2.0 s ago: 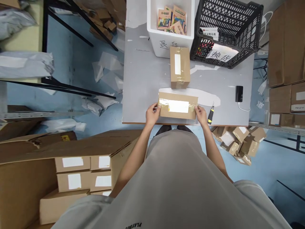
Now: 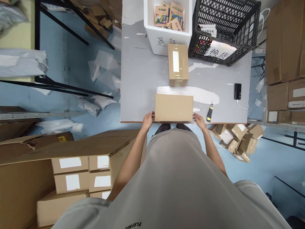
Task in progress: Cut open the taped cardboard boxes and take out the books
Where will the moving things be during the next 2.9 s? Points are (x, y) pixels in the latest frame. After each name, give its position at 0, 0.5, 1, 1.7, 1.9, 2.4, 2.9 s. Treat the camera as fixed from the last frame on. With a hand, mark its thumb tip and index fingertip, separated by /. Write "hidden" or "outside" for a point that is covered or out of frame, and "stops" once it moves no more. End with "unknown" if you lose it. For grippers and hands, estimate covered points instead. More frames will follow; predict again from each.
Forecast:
taped cardboard box with white labels: (174, 108) (175, 104) (174, 109) (185, 104) (187, 104) (175, 104) (179, 105)
right hand: (193, 114)/(191, 113) (191, 113)/(190, 111) (193, 105)/(191, 109) (203, 111)/(203, 107) (207, 109)/(206, 103) (192, 107)/(187, 101) (192, 105)/(189, 103)

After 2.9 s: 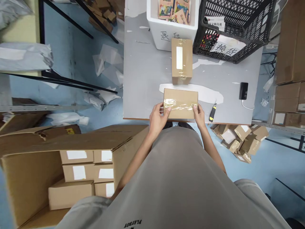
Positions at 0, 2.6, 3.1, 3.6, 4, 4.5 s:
taped cardboard box with white labels: (181, 104) (186, 102) (181, 101) (173, 102) (187, 100) (177, 105)
left hand: (170, 108)/(166, 103) (178, 112)/(174, 101) (163, 101)/(164, 106) (161, 104)/(162, 107) (169, 100)/(170, 102) (160, 97)/(156, 93)
right hand: (195, 105)/(192, 102) (205, 106)/(202, 104) (170, 118)/(172, 105) (161, 120)/(160, 106) (192, 106)/(200, 99) (195, 99)/(197, 98)

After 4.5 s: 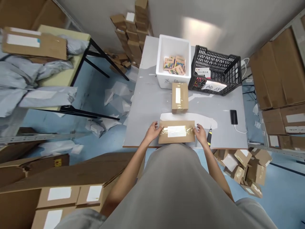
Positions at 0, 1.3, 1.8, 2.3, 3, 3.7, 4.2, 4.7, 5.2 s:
taped cardboard box with white labels: (177, 132) (176, 132) (177, 131) (183, 130) (184, 130) (184, 134) stops
taped cardboard box with blue-marked label: (180, 97) (184, 93) stops
yellow and black utility knife: (209, 137) (209, 137) (209, 137) (211, 132) (215, 134) (178, 135) (179, 134) (180, 135) (209, 135)
left hand: (162, 126)/(159, 122) (163, 108)/(162, 104) (165, 127)/(165, 125) (174, 128)/(170, 124) (172, 134)/(170, 126) (173, 142)/(173, 131) (174, 141)/(174, 131) (173, 141)/(173, 130) (173, 138)/(171, 129)
right hand: (192, 126)/(194, 124) (182, 103)/(184, 102) (195, 127)/(187, 129) (204, 129)/(204, 130) (216, 128)/(215, 130) (174, 137)/(177, 135) (173, 136)/(177, 135) (172, 136)/(173, 134) (204, 134)/(202, 135)

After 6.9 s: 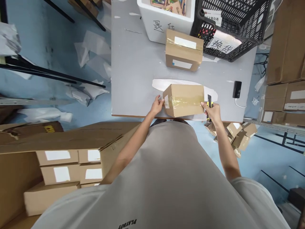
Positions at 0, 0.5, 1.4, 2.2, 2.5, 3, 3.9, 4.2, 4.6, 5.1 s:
taped cardboard box with white labels: (184, 101) (182, 103) (182, 102) (182, 102) (181, 103) (182, 103) (178, 103) stops
yellow and black utility knife: (209, 107) (206, 107) (170, 112) (168, 110) (167, 111) (206, 113) (199, 113) (195, 111) (194, 110) (199, 116)
right hand: (199, 101)/(202, 106) (201, 104)/(205, 102) (169, 113)/(169, 103) (171, 118)/(169, 106) (171, 120)/(168, 110) (203, 108)/(207, 98) (198, 114)/(197, 104) (196, 113)/(195, 102) (195, 113)/(194, 101) (194, 121)/(193, 112)

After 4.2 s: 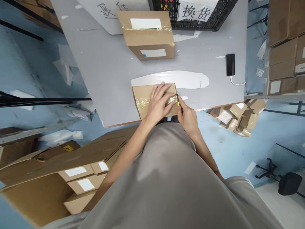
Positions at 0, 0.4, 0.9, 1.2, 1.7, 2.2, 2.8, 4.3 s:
taped cardboard box with white labels: (155, 101) (154, 101) (155, 102) (148, 102) (141, 102) (169, 96) stops
yellow and black utility knife: (180, 105) (178, 104) (186, 109) (191, 113) (176, 104) (194, 96) (162, 96) (181, 94)
left hand: (178, 101)/(176, 97) (176, 101)/(177, 96) (176, 102)/(177, 97) (169, 104)/(167, 93) (132, 107)/(127, 89) (156, 108)/(145, 93) (154, 102)/(150, 89) (153, 104)/(151, 91)
right hand: (180, 108)/(177, 95) (179, 108)/(176, 94) (181, 117)/(179, 106) (186, 106)/(185, 107) (172, 96)/(174, 102) (192, 94)/(192, 99) (160, 98)/(161, 92) (173, 96)/(174, 96)

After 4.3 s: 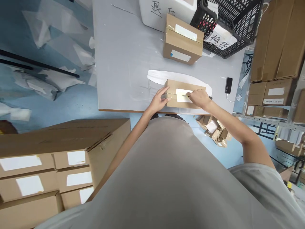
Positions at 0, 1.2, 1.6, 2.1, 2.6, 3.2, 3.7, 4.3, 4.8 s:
taped cardboard box with white labels: (185, 95) (177, 95) (174, 95) (183, 95) stops
yellow and black utility knife: (196, 96) (209, 103) (198, 105) (208, 101) (201, 98) (173, 104) (170, 101) (169, 102) (169, 110)
left hand: (171, 99)/(169, 87) (164, 95)/(158, 85) (156, 92)/(149, 84) (162, 98)/(158, 87) (167, 85)/(167, 82) (170, 91)/(169, 84) stops
right hand: (190, 97)/(188, 97) (206, 97)/(205, 101) (195, 98)/(195, 103) (203, 96)/(204, 102) (196, 97)/(198, 98) (173, 107)/(171, 98) (171, 105)/(171, 96) (173, 109)/(171, 103) (173, 118)/(170, 110)

